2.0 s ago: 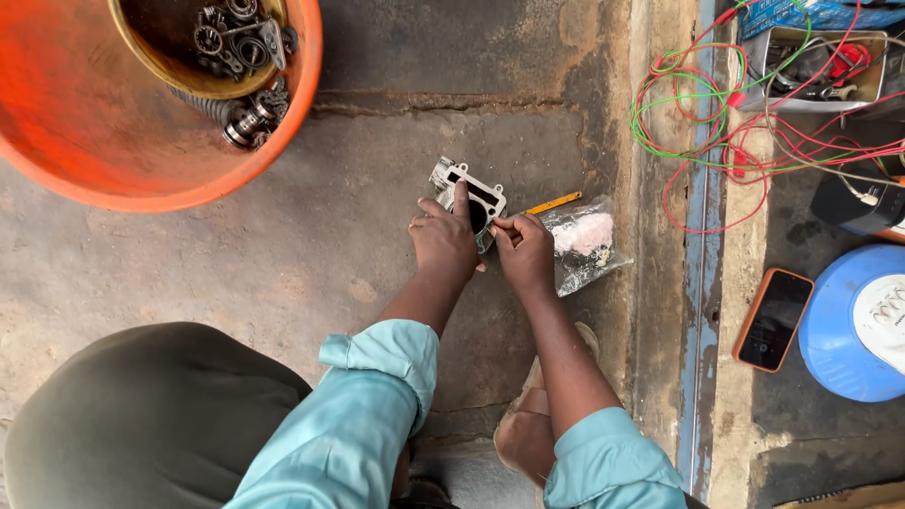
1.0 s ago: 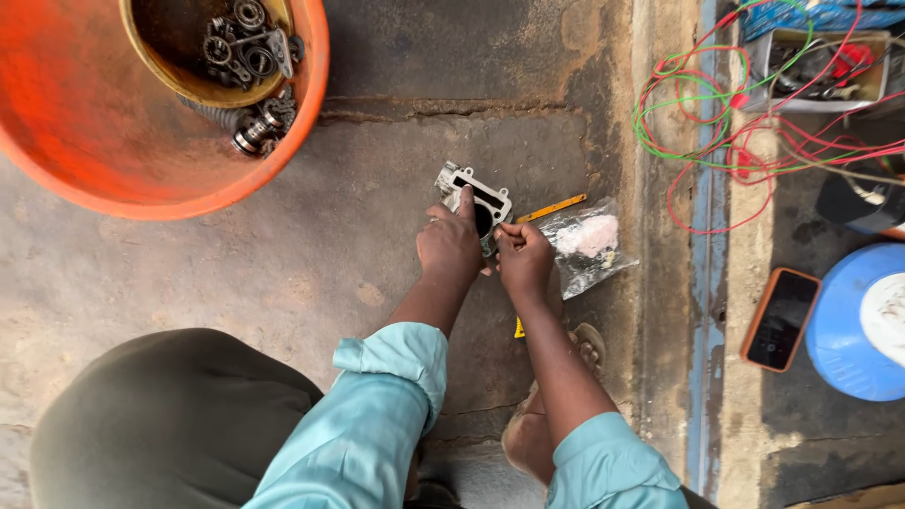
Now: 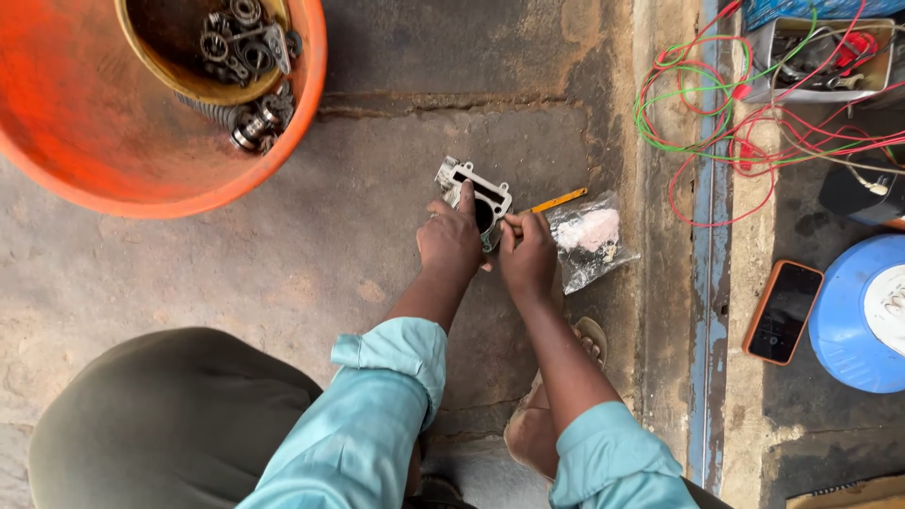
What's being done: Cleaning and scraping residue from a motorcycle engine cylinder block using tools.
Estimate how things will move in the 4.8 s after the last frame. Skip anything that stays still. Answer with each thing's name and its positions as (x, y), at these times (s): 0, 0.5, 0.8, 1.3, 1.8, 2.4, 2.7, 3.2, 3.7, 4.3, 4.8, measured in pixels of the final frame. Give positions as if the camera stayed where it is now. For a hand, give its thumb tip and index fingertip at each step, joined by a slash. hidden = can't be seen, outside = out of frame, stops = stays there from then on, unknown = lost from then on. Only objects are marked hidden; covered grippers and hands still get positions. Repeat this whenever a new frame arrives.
yellow utility knife: (522, 271) (528, 271) (528, 271) (530, 268) (537, 266) (542, 268) (536, 265) (535, 267) stops

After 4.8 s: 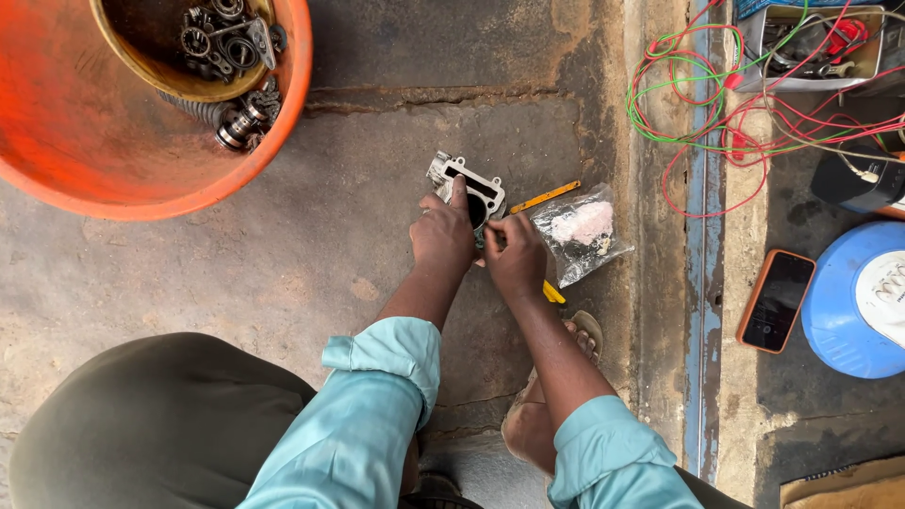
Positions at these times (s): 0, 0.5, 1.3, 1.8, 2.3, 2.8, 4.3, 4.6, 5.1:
right hand: (488, 231)/(496, 227) (493, 228)/(498, 229) (492, 231)/(498, 231) (489, 231)/(497, 233) (490, 230)/(498, 232) (503, 222)/(511, 225) (500, 223)/(506, 223) (495, 225)/(503, 226) (515, 208)/(516, 213)

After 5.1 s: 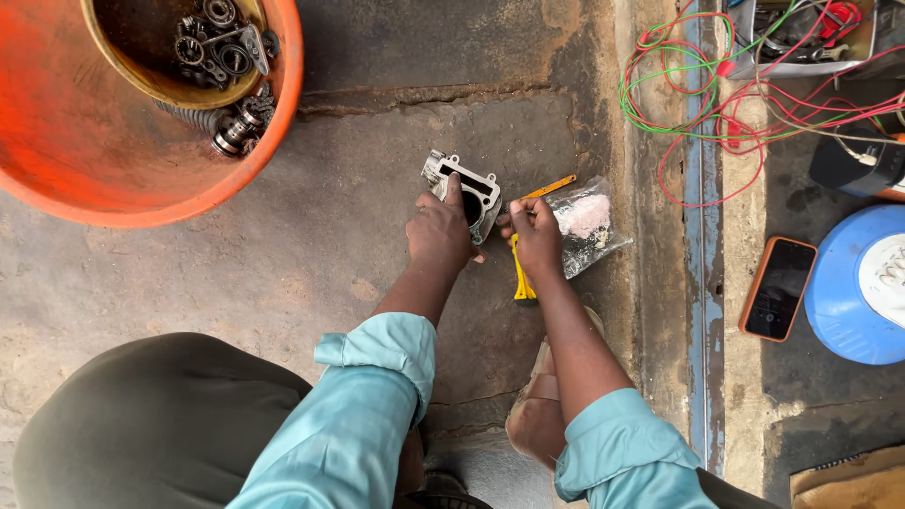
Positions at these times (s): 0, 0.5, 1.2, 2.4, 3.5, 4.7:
yellow utility knife: (518, 254) (528, 273) (540, 296) (513, 261) stops
left hand: (483, 263)/(447, 174) (472, 260)/(447, 175) (443, 237)/(467, 176) (469, 256)/(470, 189) (466, 247)/(469, 190) (473, 254)/(470, 193)
right hand: (512, 204)/(514, 209) (516, 227)/(519, 214) (502, 291)/(508, 277) (475, 250)/(483, 239) stops

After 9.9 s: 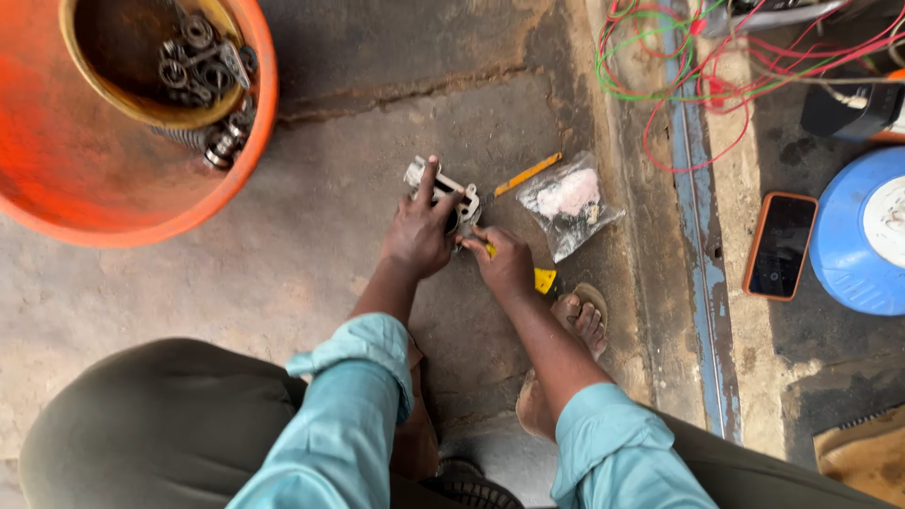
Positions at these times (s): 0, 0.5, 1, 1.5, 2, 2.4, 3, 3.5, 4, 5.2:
yellow utility knife: (503, 257) (531, 266) (516, 289) (531, 253) (534, 262) (537, 256) (531, 262) (531, 264) (531, 265) (531, 274)
silver engine cylinder block: (444, 204) (445, 224) (450, 221) (470, 213) (474, 223) stops
left hand: (459, 239)/(461, 194) (457, 240)/(450, 169) (367, 242)/(380, 166) (463, 267)/(467, 197) (461, 269)/(474, 209) (459, 233)/(483, 183) (454, 265)/(472, 190) (463, 226)/(471, 187) stops
right hand: (468, 244)/(476, 232) (525, 216)/(520, 221) (488, 251)/(496, 245) (504, 239)/(505, 226) (500, 244)/(501, 232) (506, 239)/(507, 227) (495, 246)/(496, 235) (495, 246)/(496, 235) (498, 246)/(499, 236) (500, 246)/(503, 241)

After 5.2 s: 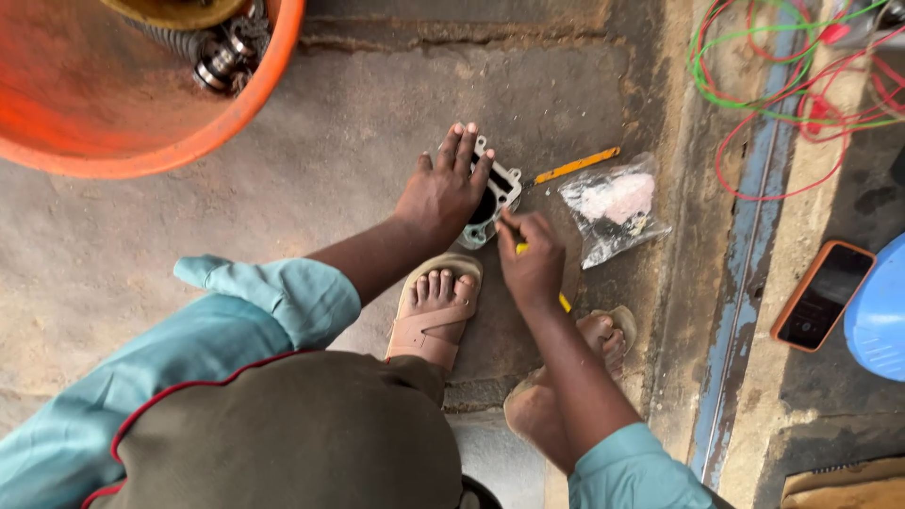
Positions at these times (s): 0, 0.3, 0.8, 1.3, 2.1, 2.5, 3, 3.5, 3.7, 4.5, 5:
yellow utility knife: (532, 260) (531, 257) (535, 250) (532, 258) (539, 236) (537, 231) (528, 243) (526, 229) (524, 226) (523, 227) (524, 244)
left hand: (464, 194)/(486, 148) (466, 191)/(486, 148) (457, 193)/(486, 145) (465, 187)/(488, 144) (450, 204)/(484, 149) (452, 203)/(486, 148) (451, 205)/(486, 148) (451, 203)/(486, 150) (454, 230)/(485, 150) (451, 208)/(486, 147) (449, 235)/(484, 147)
right hand: (503, 221)/(507, 216) (505, 218)/(508, 210) (504, 217)/(508, 209) (502, 218)/(506, 207) (518, 209)/(522, 201) (520, 200)/(525, 190) (504, 217)/(507, 211) (506, 197)/(512, 186) (506, 195)/(511, 187) (503, 199)/(508, 193) (504, 209)/(508, 201)

